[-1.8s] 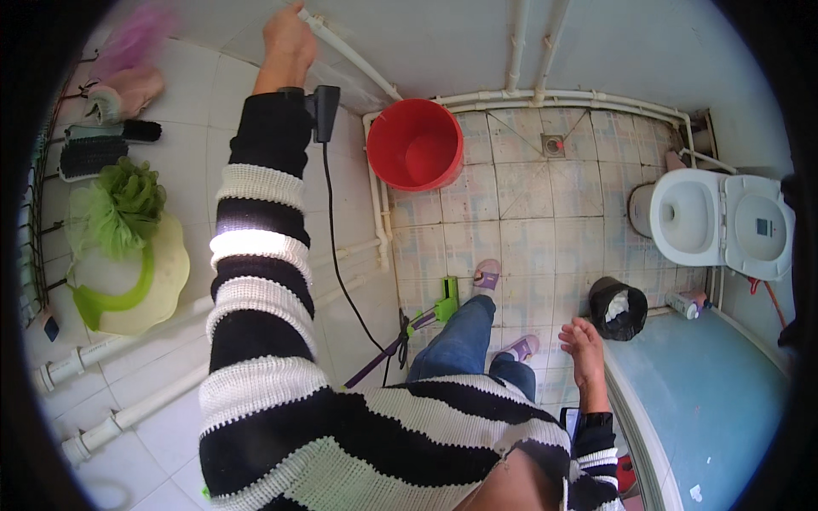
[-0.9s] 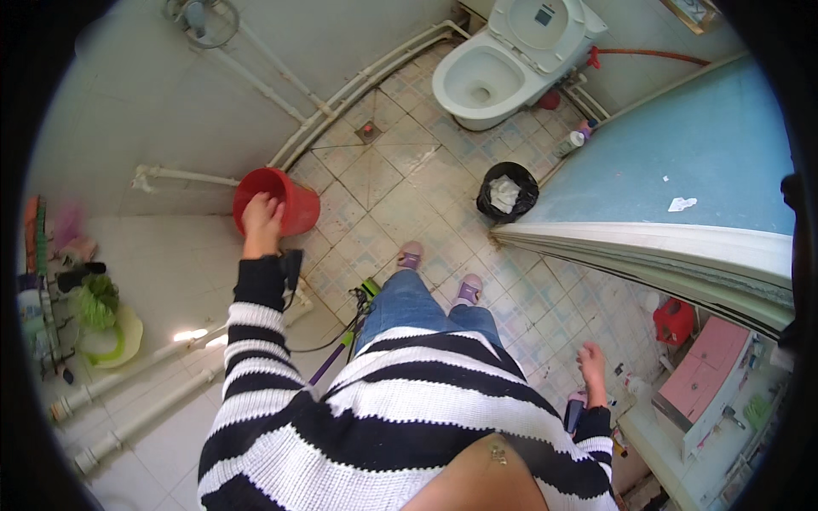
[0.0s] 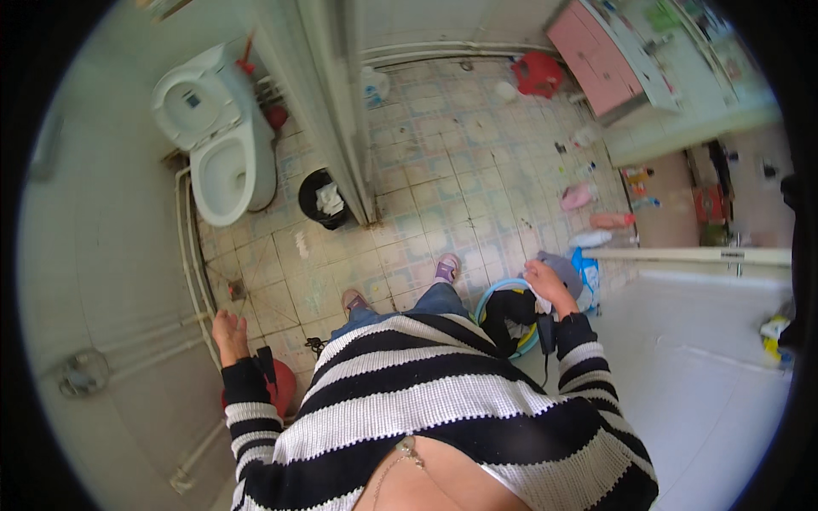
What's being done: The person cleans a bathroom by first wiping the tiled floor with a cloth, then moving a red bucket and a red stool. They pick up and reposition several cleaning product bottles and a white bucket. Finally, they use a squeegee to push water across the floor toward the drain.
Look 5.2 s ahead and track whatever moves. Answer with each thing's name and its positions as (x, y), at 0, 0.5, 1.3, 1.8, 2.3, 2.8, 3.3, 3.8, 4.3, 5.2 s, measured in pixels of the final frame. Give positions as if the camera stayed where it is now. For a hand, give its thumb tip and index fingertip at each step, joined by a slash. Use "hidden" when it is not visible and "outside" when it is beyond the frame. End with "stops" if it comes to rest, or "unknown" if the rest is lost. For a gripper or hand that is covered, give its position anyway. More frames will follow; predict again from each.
left hand: (221, 311)/(223, 312) (337, 240)/(332, 239) (411, 146)/(401, 146) (476, 110)/(463, 108) (522, 148)/(528, 142) (475, 144)/(469, 143) (431, 149)/(424, 143) (429, 140)/(418, 136) (478, 115)/(469, 116) (543, 93)/(532, 93)
right hand: (526, 275)/(525, 266) (550, 292)/(552, 288) (553, 348)/(550, 348) (440, 416)/(438, 416) (446, 410)/(439, 415) (510, 404)/(506, 405) (536, 390)/(532, 388) (559, 362)/(555, 360) (617, 296)/(617, 292) (636, 235)/(636, 231)

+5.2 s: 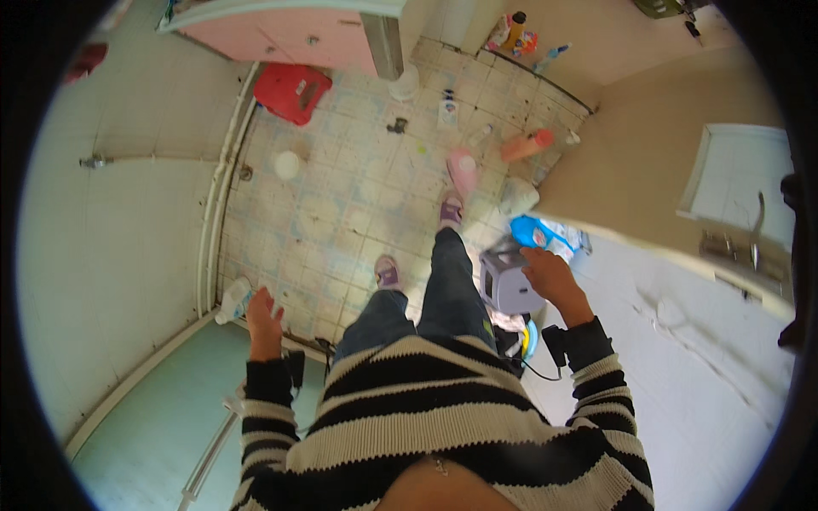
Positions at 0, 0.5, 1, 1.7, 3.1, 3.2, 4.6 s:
gray steel wool scrubber: (397, 125) (397, 125) (397, 125) (397, 125) (397, 125) (397, 125) (373, 81)
pink detergent jug with white cap: (461, 170) (461, 170) (460, 160) (473, 146) (482, 142) stops
left hand: (259, 291)/(260, 286) (367, 209)/(361, 205) (431, 162)/(428, 164) (403, 125)/(399, 123) (377, 80)/(367, 92) (375, 78)/(367, 90) (374, 84)/(373, 77)
right hand: (525, 268)/(524, 252) (464, 181)/(470, 167) (456, 175)/(466, 161) (481, 164)/(487, 149) (432, 128)/(433, 114) (431, 127)/(432, 114) (445, 129)/(447, 112)

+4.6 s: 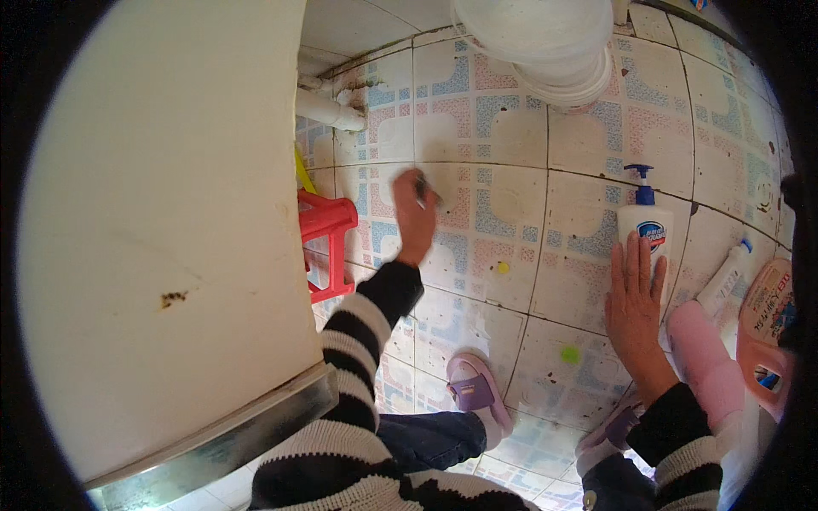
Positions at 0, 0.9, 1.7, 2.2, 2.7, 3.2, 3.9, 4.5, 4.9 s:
gray steel wool scrubber: (423, 189) hidden (592, 238) (416, 235) (456, 187) (503, 131) (674, 108) (577, 57) (574, 16)
pink detergent jug with white cap: (706, 364) (706, 364) (706, 364) (706, 364) (706, 364) (702, 374) (727, 352) (751, 290) (753, 287)
white bucket with clear tub on top: (543, 45) (543, 45) (543, 45) (510, 37) (452, 18) (449, 26) stops
left hand: (427, 196)/(418, 179) (518, 224)/(512, 188) (583, 278)/(603, 253) (589, 92)/(491, 77) (458, 69)/(402, 69) (528, 159)/(497, 133) (634, 140)/(631, 101) (581, 114)/(566, 74) (588, 70)/(558, 40)
right hand: (619, 289)/(618, 245) (621, 275)/(611, 227) (767, 376)/(795, 317) (750, 387)/(773, 318) (750, 401)/(771, 334) (691, 490)/(727, 382) (767, 377)/(783, 341) (784, 327)/(787, 303) (783, 329)/(787, 304)

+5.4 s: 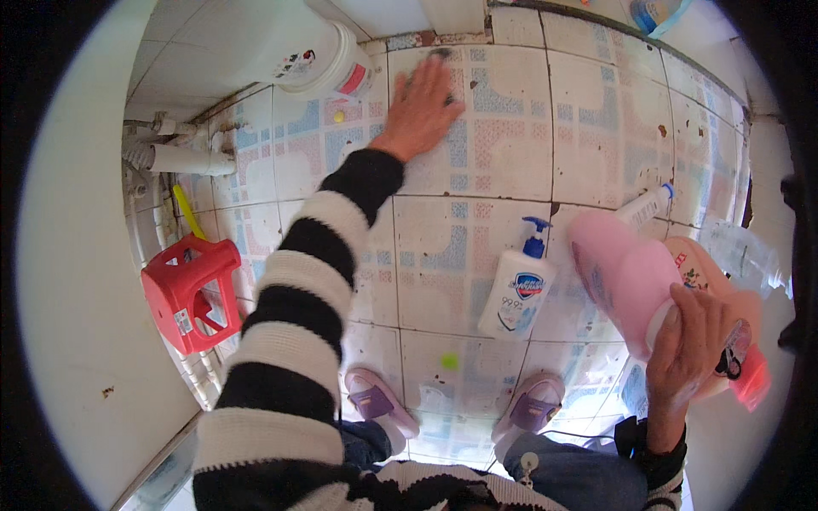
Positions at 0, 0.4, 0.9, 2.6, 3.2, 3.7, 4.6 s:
gray steel wool scrubber: (440, 60) (464, 85) (549, 166) (251, 207) (363, 220) (308, 195) (334, 152)
left hand: (466, 113)/(454, 71) (493, 154)/(487, 105) (539, 197)/(539, 153) (280, 207)/(260, 204) (406, 242)/(366, 221) (362, 206)/(333, 196) (345, 184)/(326, 161)
right hand: (679, 309)/(681, 289) (677, 307)/(677, 286) (679, 298)/(680, 282) (689, 288)/(690, 265) (683, 284)/(686, 252) (698, 288)/(702, 264) (691, 285)/(695, 253)

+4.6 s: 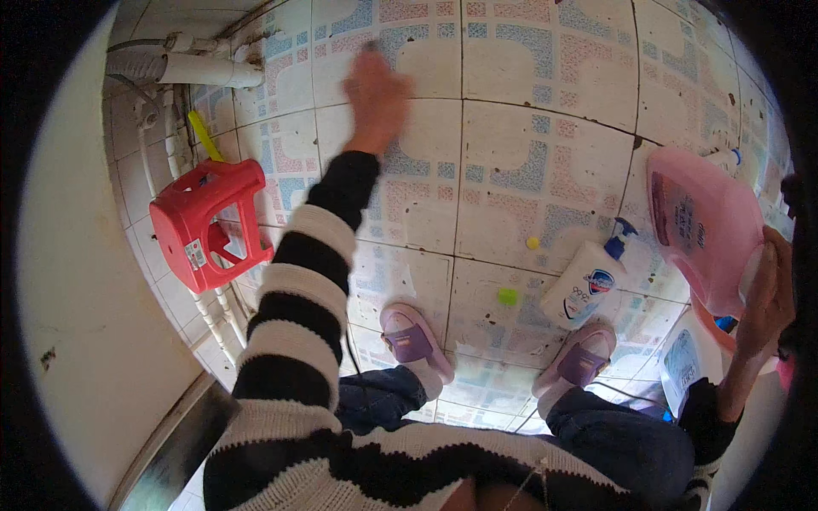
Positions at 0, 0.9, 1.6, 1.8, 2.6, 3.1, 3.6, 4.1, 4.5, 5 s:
gray steel wool scrubber: (371, 50) (437, 28) (501, 303) (504, 309) (505, 302) stops
pink detergent jug with white cap: (706, 227) (704, 223) (758, 224) (753, 227) (718, 211) (566, 55) outside outside stops
orange detergent jug with red cap: (722, 326) (722, 326) (722, 326) (722, 326) (722, 326) (722, 326) (722, 326) (750, 289) (732, 317) (551, 149)
left hand: (379, 91)/(356, 66) (479, 81)/(455, 40) (476, 326)/(506, 309) (522, 290)/(536, 278) (661, 247)/(645, 154) (571, 121)/(506, 80) outside (637, 194)/(631, 157) (692, 349)/(717, 287) (503, 219)/(476, 166)
right hand: (762, 247)/(763, 216) (765, 244)/(764, 229) (749, 236)/(757, 221) (749, 234)/(756, 226) (700, 259)/(744, 214) (661, 248)/(692, 181) (655, 271)/(665, 242) (693, 316)/(703, 308) (659, 338)/(660, 310) (658, 330)/(663, 298)

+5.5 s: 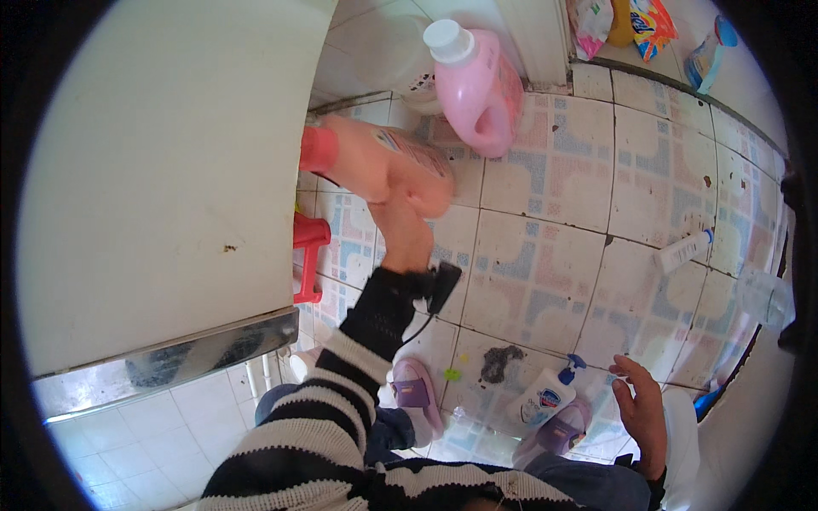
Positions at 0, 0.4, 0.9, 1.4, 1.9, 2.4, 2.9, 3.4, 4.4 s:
orange detergent jug with red cap: (386, 166) (469, 202) (491, 68) (426, 119) (406, 116) (385, 113) stops
small white lidded tub: (307, 364) (307, 364) hidden hidden hidden (302, 371) (311, 366) (323, 350) (500, 219)
left hand: (411, 178)/(392, 161) (507, 260)/(495, 241) (518, 121)/(499, 115) (410, 103)/(404, 99) (315, 252)/(316, 257) (305, 368)/(293, 375) (311, 356)/(303, 367) (311, 348)/(295, 352) (504, 235)/(481, 190)
right hand: (620, 386)/(622, 360) (617, 376)/(616, 352) (620, 380)/(621, 355) (627, 385)/(628, 359) (654, 390)/(653, 365) (653, 399)/(650, 367) (643, 397)/(642, 366) (638, 389)/(637, 360) (639, 388)/(638, 359)

